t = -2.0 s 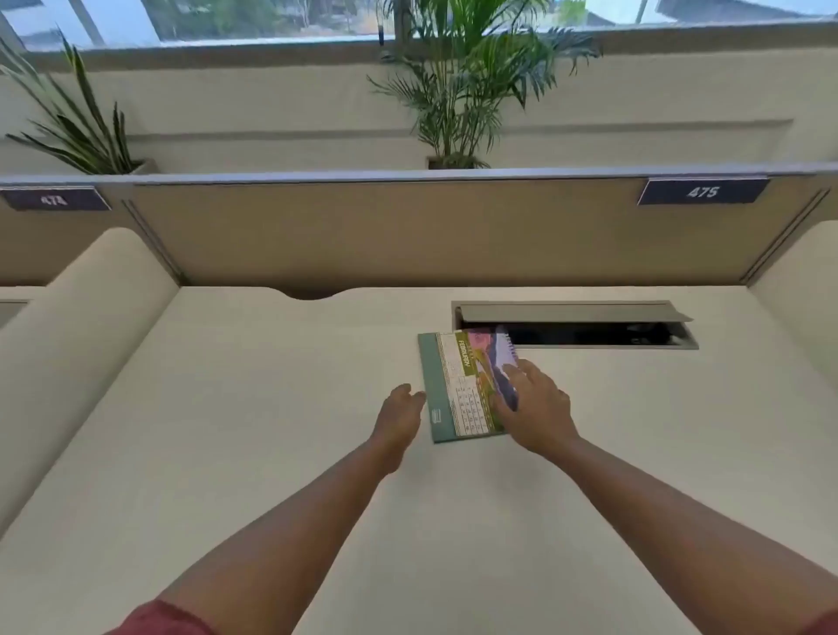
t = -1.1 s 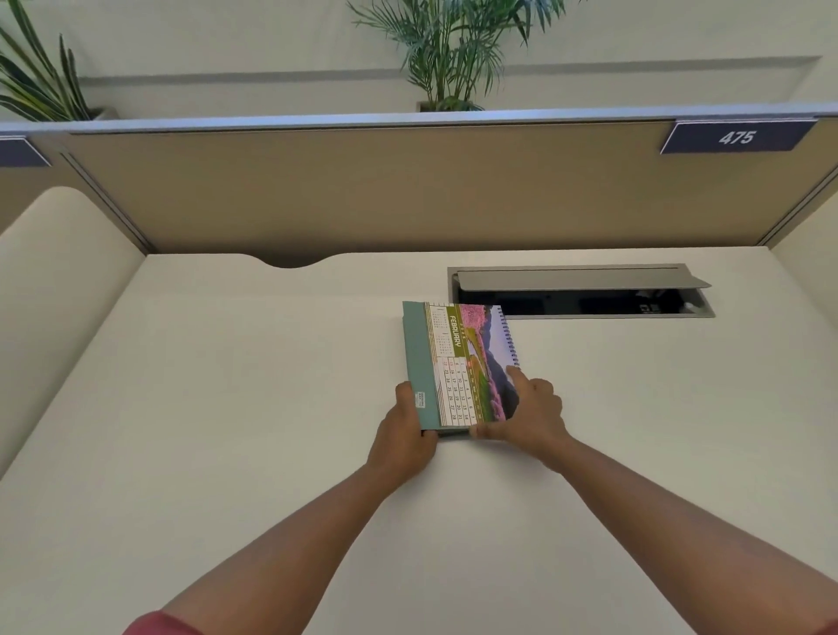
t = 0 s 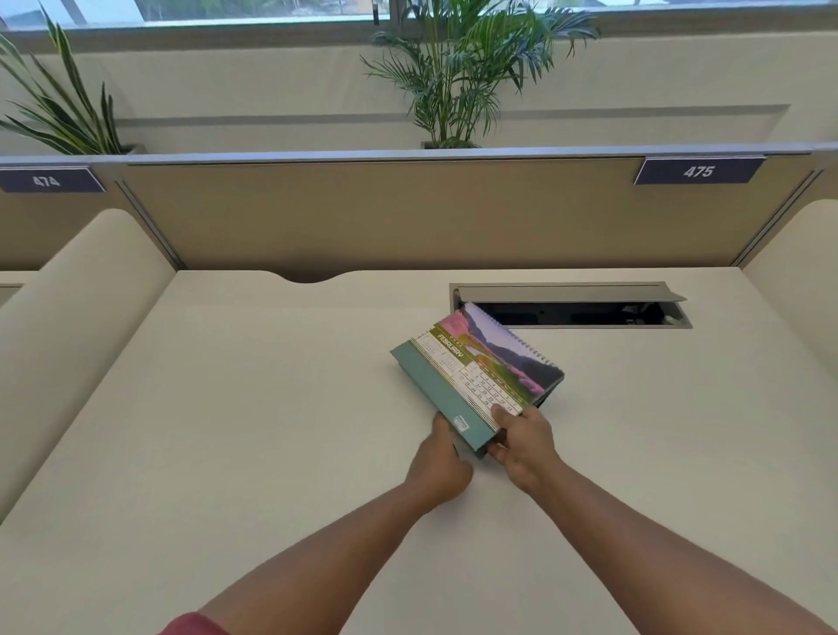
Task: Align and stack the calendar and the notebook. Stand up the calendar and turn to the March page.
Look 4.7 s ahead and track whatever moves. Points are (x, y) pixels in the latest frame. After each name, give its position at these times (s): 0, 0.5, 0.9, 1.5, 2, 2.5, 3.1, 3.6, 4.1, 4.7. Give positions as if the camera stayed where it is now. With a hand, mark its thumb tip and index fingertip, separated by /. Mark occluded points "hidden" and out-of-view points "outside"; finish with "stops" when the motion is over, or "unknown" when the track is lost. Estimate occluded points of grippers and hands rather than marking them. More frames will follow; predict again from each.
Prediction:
left hand: (464, 463)/(443, 406) (401, 401)/(393, 372) (396, 419)/(408, 391) (398, 420)/(402, 387) (403, 426)/(406, 390) (397, 419)/(411, 414) (421, 340)/(406, 329) (413, 317)/(409, 338) (389, 374)/(404, 383) (405, 396)/(400, 411)
right hand: (493, 410)/(497, 401) (516, 391)/(512, 380) (518, 411)/(516, 384) (527, 417)/(525, 393) (532, 415)/(534, 393) (537, 397)/(545, 403) (581, 358)/(555, 353) (538, 347)/(534, 335) (532, 372)/(545, 358) (531, 398)/(533, 379)

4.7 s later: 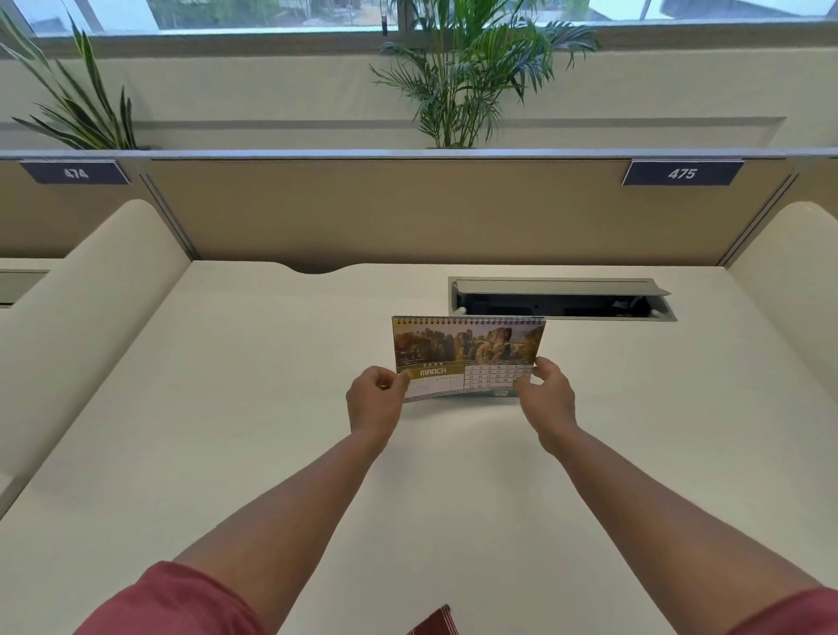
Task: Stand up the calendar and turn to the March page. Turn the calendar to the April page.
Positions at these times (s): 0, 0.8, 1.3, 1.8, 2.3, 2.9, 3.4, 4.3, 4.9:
left hand: (403, 371)/(398, 385) (398, 370)/(397, 387) (419, 358)/(373, 316) (405, 298)/(398, 305) (388, 298)/(400, 342) (405, 371)/(403, 382) (409, 377)/(402, 393) (413, 370)/(409, 390) (400, 369)/(406, 369)
right hand: (520, 376)/(522, 359) (521, 375)/(521, 387) (541, 342)/(513, 343) (564, 319)/(555, 323) (534, 359)/(536, 356) (533, 376)/(529, 370) (521, 379)/(532, 388) (530, 378)/(541, 387) (529, 380)/(531, 387)

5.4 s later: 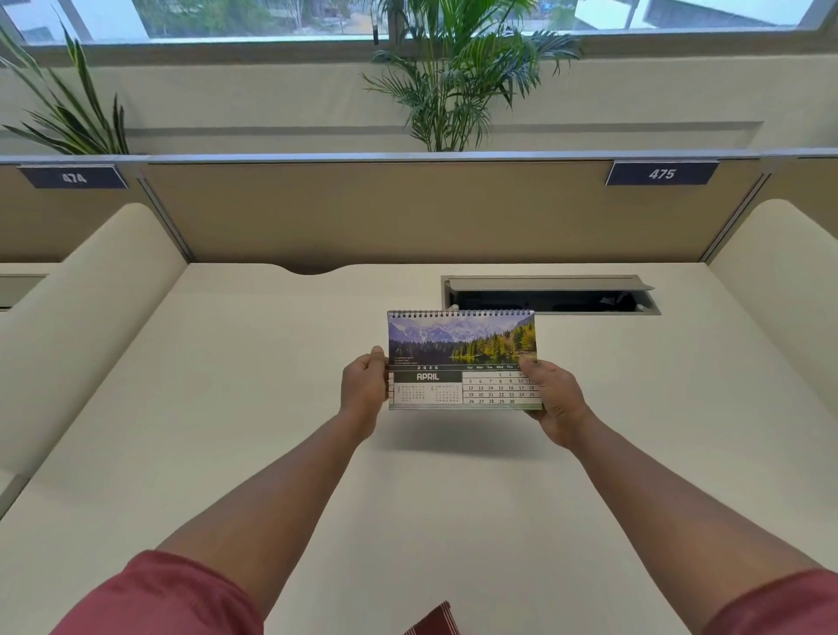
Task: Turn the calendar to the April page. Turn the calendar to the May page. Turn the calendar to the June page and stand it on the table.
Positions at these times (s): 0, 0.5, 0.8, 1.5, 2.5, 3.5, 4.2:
left hand: (375, 350)/(392, 369) (411, 332)/(391, 307) (398, 295)/(397, 310) (388, 318)/(395, 347) (395, 357)/(398, 372) (409, 299)/(400, 308) (398, 299)/(407, 331)
right hand: (519, 361)/(512, 367) (554, 323)/(517, 332) (519, 326)/(514, 300) (517, 339)/(533, 324) (514, 372)/(522, 369) (547, 336)/(523, 320) (521, 331)/(515, 328)

